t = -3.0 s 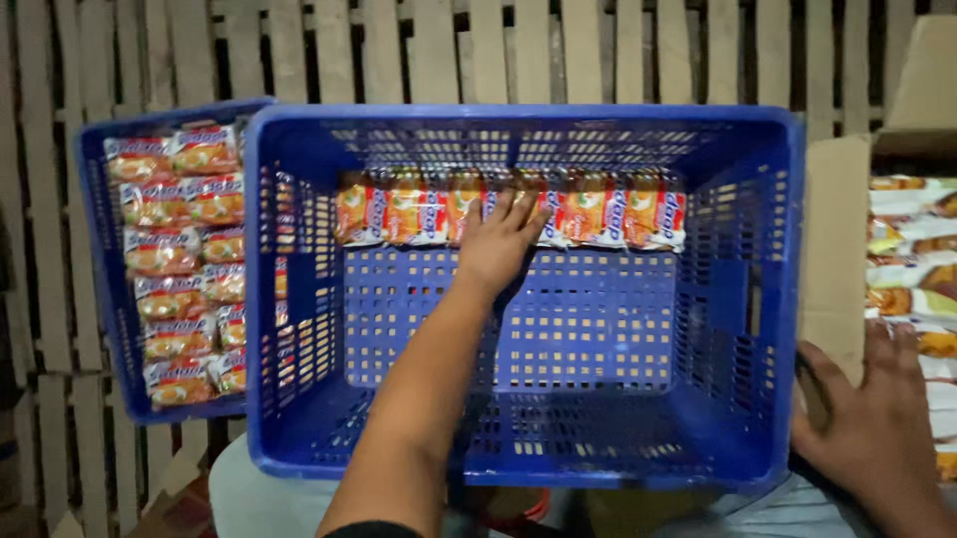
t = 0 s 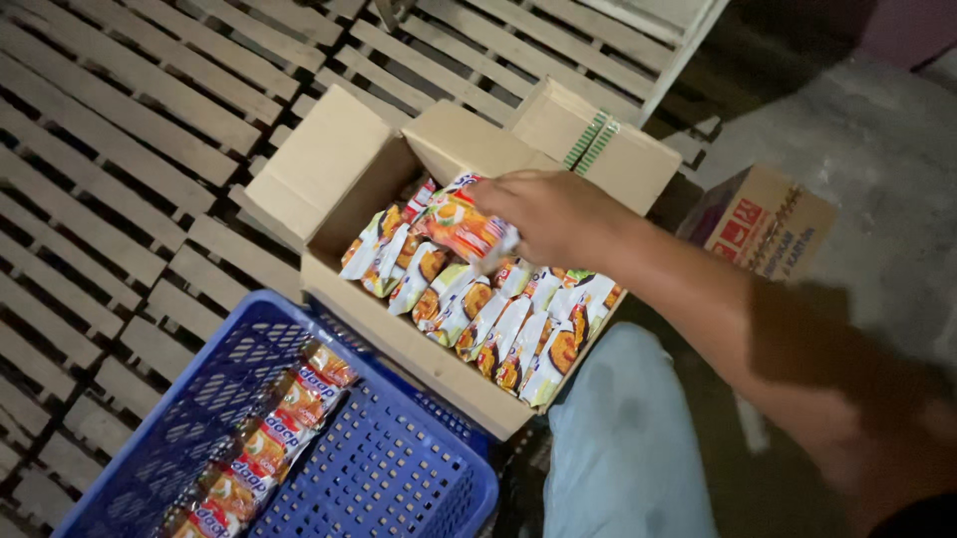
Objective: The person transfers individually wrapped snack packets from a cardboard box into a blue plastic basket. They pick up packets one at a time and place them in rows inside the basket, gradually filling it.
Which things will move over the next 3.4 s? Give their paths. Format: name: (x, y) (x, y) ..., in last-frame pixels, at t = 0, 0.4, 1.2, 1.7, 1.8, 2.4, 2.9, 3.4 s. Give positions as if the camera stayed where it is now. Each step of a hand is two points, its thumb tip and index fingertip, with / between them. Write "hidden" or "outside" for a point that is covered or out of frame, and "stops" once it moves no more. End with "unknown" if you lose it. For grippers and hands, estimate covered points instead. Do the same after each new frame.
orange Sedaap noodle packet: (467, 221) (422, 435) outside (318, 525) (333, 490) (390, 398) (380, 401) (385, 407)
right hand: (524, 245)/(488, 217) (492, 446)/(455, 448) (446, 499)/(374, 498) (460, 412)/(432, 350) (458, 417)/(426, 352) (452, 413)/(423, 348) (448, 422)/(421, 347) (455, 425)/(422, 358)

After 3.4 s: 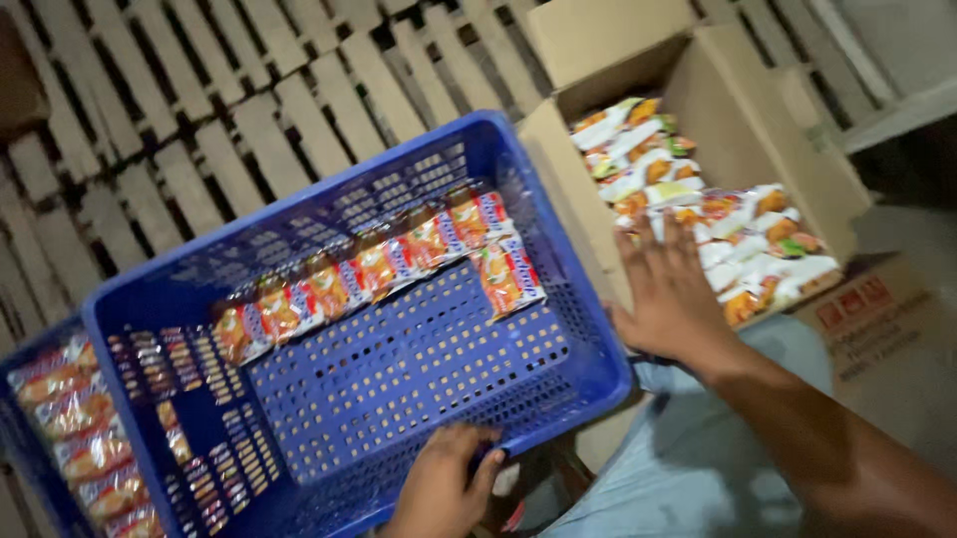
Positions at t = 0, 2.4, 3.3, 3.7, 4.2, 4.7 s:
orange Sedaap noodle packet: hidden (763, 146) (501, 404) (414, 380) (446, 311) (457, 296)
left hand: (502, 463)/(499, 447) (483, 425)/(472, 427) (504, 434)/(507, 393) (397, 387)/(406, 376) (432, 323)/(434, 313) (457, 326)/(424, 292)
right hand: (609, 314)/(621, 239) (804, 176)/(798, 168) (577, 472)/(573, 445) (610, 286)/(616, 221) (620, 279)/(618, 221) (617, 277)/(615, 222)

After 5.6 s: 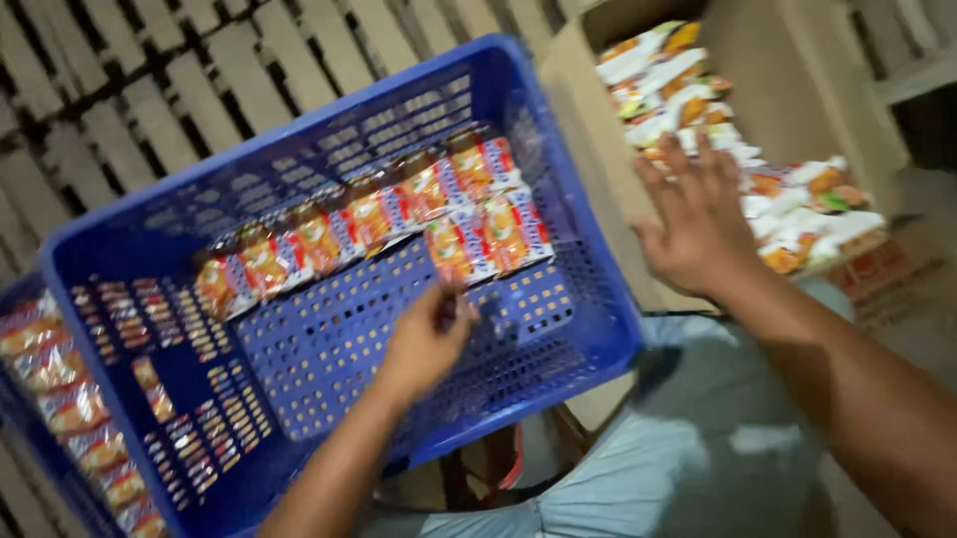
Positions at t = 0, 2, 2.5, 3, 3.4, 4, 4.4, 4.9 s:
orange Sedaap noodle packet: hidden (761, 148) (894, 178) (604, 446) (466, 447) (376, 311) (388, 292) (402, 269)
left hand: (477, 320)/(469, 300) (480, 379)/(477, 378) (523, 391)/(524, 389) (527, 402)/(576, 363) (399, 411)/(448, 405) (366, 311)/(347, 288) (381, 293)/(366, 293) (399, 271)/(389, 266)
right hand: (639, 233)/(639, 172) (783, 185)/(749, 161) (884, 246)/(902, 224) (640, 509)/(634, 488) (580, 439)/(586, 417) (640, 261)/(663, 184) (640, 264)/(665, 182) (628, 260)/(649, 180)

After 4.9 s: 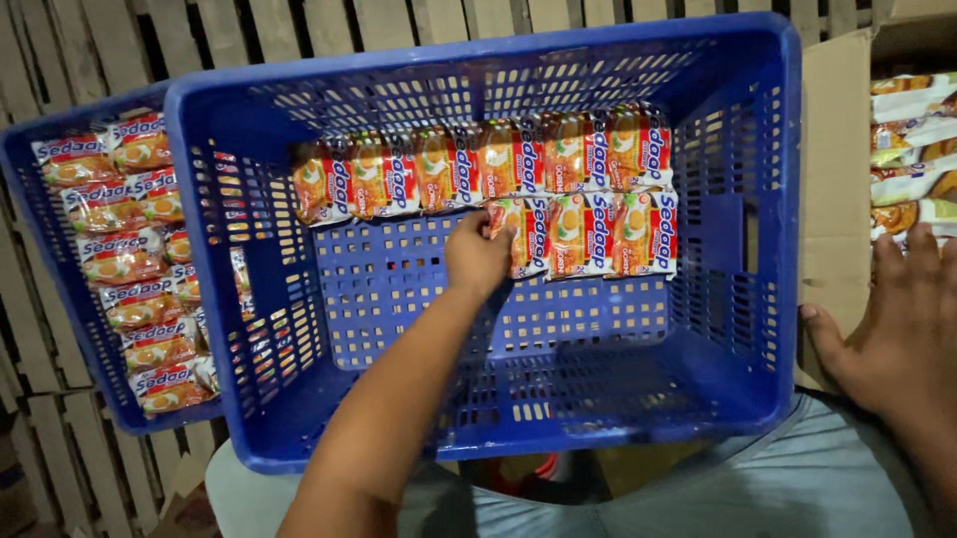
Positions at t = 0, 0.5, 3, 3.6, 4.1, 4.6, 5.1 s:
orange Sedaap noodle packet: hidden hidden outside outside (732, 535) (624, 426) (440, 262)
left hand: (511, 236)/(497, 227) (500, 247)/(496, 241) (583, 386)/(574, 392) (735, 535)/(719, 429) (674, 534)/(646, 489) (603, 461)/(595, 409) (430, 294)/(420, 270)
right hand: (812, 320)/(887, 245) (818, 327)/(893, 249) outside outside outside (762, 402)/(771, 378) (741, 323)/(799, 247)

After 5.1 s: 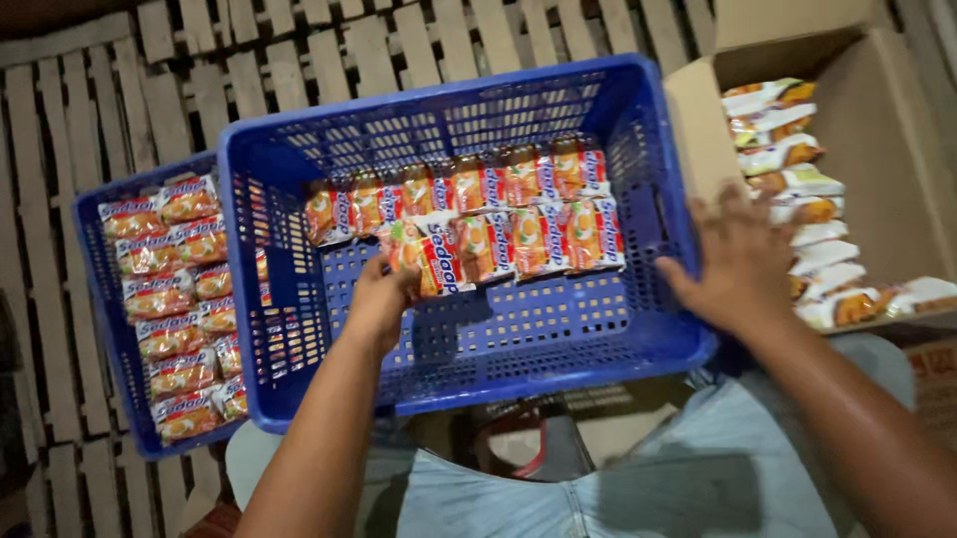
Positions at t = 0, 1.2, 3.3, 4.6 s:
orange Sedaap noodle packet: (920, 297) hidden (881, 269) (516, 337)
left hand: (418, 279)/(410, 262) (421, 257)/(407, 264) (556, 357)/(540, 374) (505, 359)/(490, 313)
right hand: (663, 272)/(696, 208) (673, 267)/(692, 201) (937, 293)/(915, 278) (690, 339)/(712, 272)

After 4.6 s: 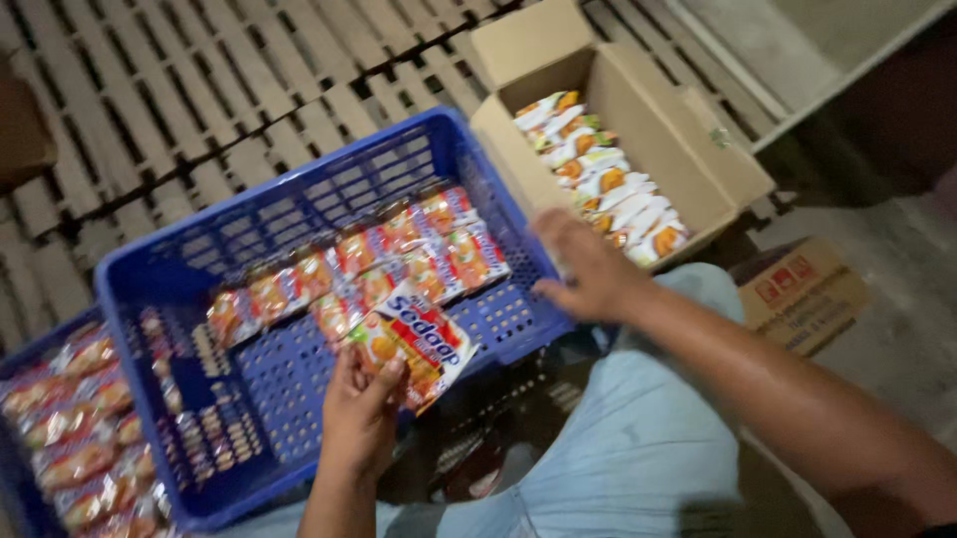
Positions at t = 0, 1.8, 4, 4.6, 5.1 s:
orange Sedaap noodle packet: (410, 348) (298, 335) stops
orange Sedaap noodle packet: hidden hidden (531, 116) (556, 81) (539, 213)
left hand: (398, 366)/(379, 334) (294, 346)/(278, 346) unknown
right hand: (540, 298)/(534, 241) (571, 260)/(571, 199) (541, 119)/(535, 110) (592, 95)/(589, 90) (566, 249)/(600, 226)

